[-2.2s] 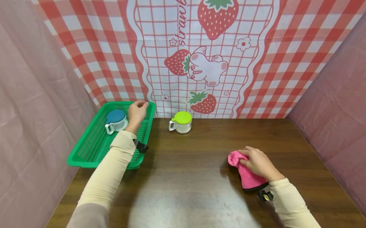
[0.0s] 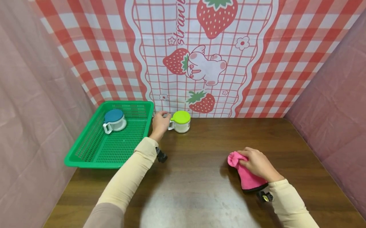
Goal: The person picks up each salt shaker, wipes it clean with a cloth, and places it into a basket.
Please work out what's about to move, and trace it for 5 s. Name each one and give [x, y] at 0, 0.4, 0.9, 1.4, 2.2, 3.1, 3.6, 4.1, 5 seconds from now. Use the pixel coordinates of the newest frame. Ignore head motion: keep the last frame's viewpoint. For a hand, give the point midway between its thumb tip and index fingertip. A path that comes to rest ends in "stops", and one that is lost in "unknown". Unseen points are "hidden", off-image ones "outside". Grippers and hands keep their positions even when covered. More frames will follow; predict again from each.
salt shaker with lime green lid: [181, 122] [181, 122] [181, 122] [181, 122] [182, 122] [184, 122] [186, 125] [187, 129] [192, 136]
left hand: [173, 113] [176, 116] [173, 119] [173, 120] [176, 121] [180, 123] [181, 126] [183, 129] [187, 135]

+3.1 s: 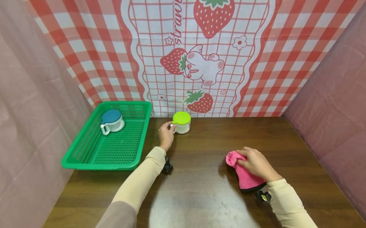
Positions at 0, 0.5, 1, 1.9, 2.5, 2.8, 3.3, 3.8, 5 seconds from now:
salt shaker with lime green lid: [182, 122] [184, 125] [185, 129] [190, 136] [194, 142] [196, 144] stops
pink cloth with black trim: [244, 172] [245, 172] [245, 171] [243, 172] [241, 172] [239, 173] [237, 172] [233, 170] [219, 170]
left hand: [178, 123] [179, 126] [181, 129] [185, 135] [189, 141] [190, 144] [191, 144] [191, 144] [192, 148]
right hand: [239, 156] [240, 155] [239, 155] [238, 155] [235, 157] [234, 157] [232, 156] [229, 155] [218, 155]

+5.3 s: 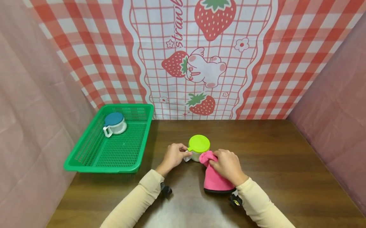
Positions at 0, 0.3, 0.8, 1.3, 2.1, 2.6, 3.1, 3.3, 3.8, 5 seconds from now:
pink cloth with black trim: [214, 174] [208, 175] [203, 177] [200, 180] [214, 176] [212, 173] [211, 177] [210, 177] [213, 178] [218, 175]
right hand: [215, 160] [209, 159] [206, 162] [203, 164] [216, 161] [215, 158] [213, 163] [211, 164] [213, 164] [215, 162]

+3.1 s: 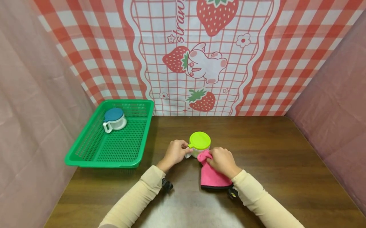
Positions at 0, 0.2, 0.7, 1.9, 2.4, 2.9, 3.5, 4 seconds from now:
pink cloth with black trim: [211, 172] [210, 172] [213, 173] [218, 170] [219, 171] [218, 167] [212, 174] [209, 173]
right hand: [213, 159] [211, 160] [213, 160] [215, 158] [217, 158] [218, 153] [212, 160] [211, 159]

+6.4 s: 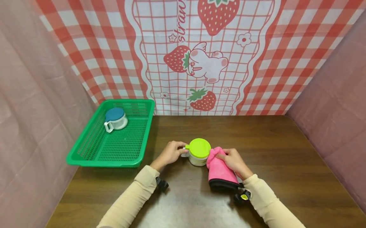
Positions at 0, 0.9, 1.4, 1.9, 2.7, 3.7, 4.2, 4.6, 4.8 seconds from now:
salt shaker with lime green lid: [199, 152] [199, 153] [198, 152] [198, 153] [198, 154] [199, 159] stops
pink cloth with black trim: [220, 169] [224, 162] [222, 156] [225, 164] [225, 171] [225, 166] [230, 166] [226, 168] [226, 165]
right hand: [219, 155] [218, 148] [215, 143] [218, 150] [219, 156] [218, 153] [221, 152] [219, 154] [217, 151]

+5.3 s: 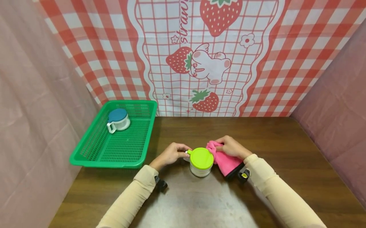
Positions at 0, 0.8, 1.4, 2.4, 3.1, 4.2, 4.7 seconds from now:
pink cloth with black trim: [226, 160] [218, 154] [213, 150] [223, 158] [229, 165] stops
right hand: [216, 147] [207, 142] [200, 143] [210, 149] [219, 151] stops

